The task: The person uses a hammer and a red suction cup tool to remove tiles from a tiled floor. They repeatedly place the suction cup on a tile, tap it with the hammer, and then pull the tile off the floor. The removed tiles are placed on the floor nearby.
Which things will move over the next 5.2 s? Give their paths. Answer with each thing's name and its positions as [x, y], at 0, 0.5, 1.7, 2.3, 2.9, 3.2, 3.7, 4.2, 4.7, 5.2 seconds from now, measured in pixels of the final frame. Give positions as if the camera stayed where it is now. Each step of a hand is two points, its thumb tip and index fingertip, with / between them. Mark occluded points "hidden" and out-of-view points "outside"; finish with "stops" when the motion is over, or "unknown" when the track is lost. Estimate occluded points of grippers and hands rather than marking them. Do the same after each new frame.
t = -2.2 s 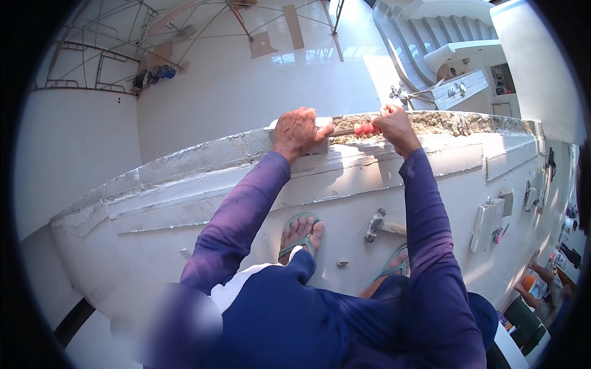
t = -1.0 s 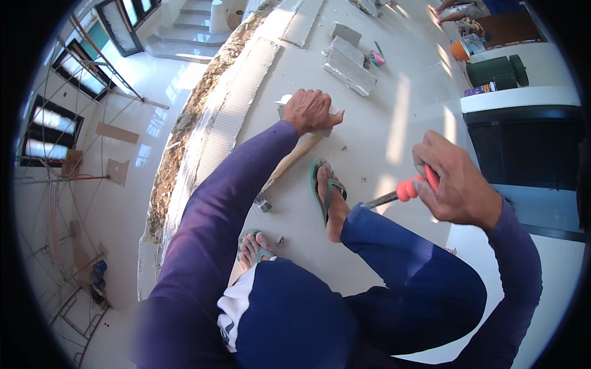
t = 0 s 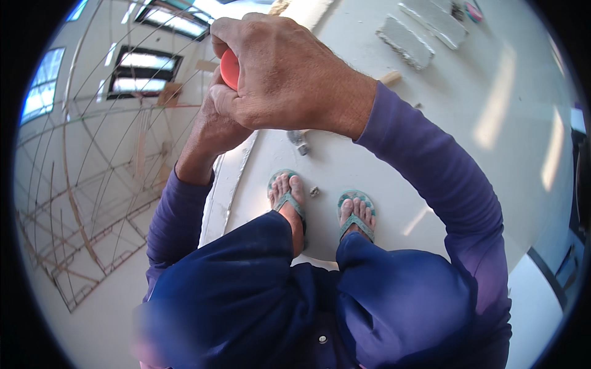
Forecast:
chisel with red handle and guard: [230, 70] [142, 273] [178, 130] [188, 132] [204, 123] [203, 124] [204, 124] [207, 122] stops
ball-peen hammer with wooden handle: [301, 138] [331, 115] [292, 184] [205, 112] [198, 103] [216, 116] [220, 113] [223, 112] [230, 110] [229, 109]
left hand: [277, 101]/[265, 74] [143, 243]/[153, 261] [181, 115]/[181, 120] [197, 124]/[196, 130] [215, 118]/[218, 113] [213, 119]/[216, 112] [216, 119]/[218, 113] [219, 118]/[221, 113] [222, 118]/[224, 112] [223, 120]/[226, 115]
right hand: [221, 89]/[234, 58] [339, 122]/[334, 102] [279, 214]/[286, 202] [197, 145]/[210, 134] [172, 78]/[194, 77] [208, 112]/[225, 104] [214, 111]/[228, 103] [218, 111]/[230, 104] [227, 121]/[237, 115] [230, 119]/[239, 114]

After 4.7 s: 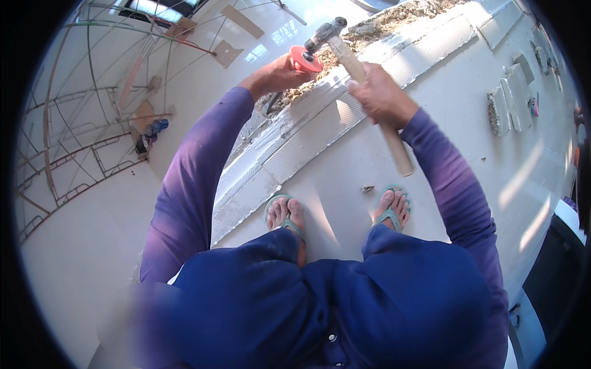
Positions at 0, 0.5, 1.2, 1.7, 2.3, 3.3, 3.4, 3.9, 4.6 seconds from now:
chisel with red handle and guard: [295, 71] [295, 69] [297, 67] [300, 68] [296, 71] [296, 71] [293, 71] [302, 71] [310, 70]
ball-peen hammer with wooden handle: [357, 74] [362, 73] [430, 60] [406, 72] [366, 80] [367, 85] [382, 107] [400, 160] [404, 159]
right hand: [349, 84]/[352, 82] [357, 84]/[362, 83] [412, 34]/[405, 44] [393, 50]/[391, 57] [351, 85]/[360, 90] [360, 102]/[368, 100] [379, 136]/[387, 129] [407, 181]/[408, 173] [309, 58]/[325, 35]

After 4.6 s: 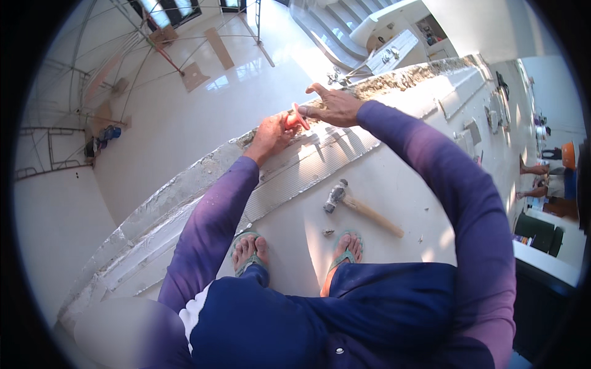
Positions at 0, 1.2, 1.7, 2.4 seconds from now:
chisel with red handle and guard: [291, 121] [275, 128] [271, 130] [292, 120]
small broken tile piece with mortar: [235, 149] [225, 159] [225, 159] [229, 152]
left hand: [300, 128]/[299, 121] [239, 139]/[229, 154] [240, 137]/[231, 150] [227, 135]/[225, 145]
right hand: [300, 113]/[313, 93] [284, 112]/[294, 111] [283, 115]/[292, 114] [304, 106]/[311, 108]

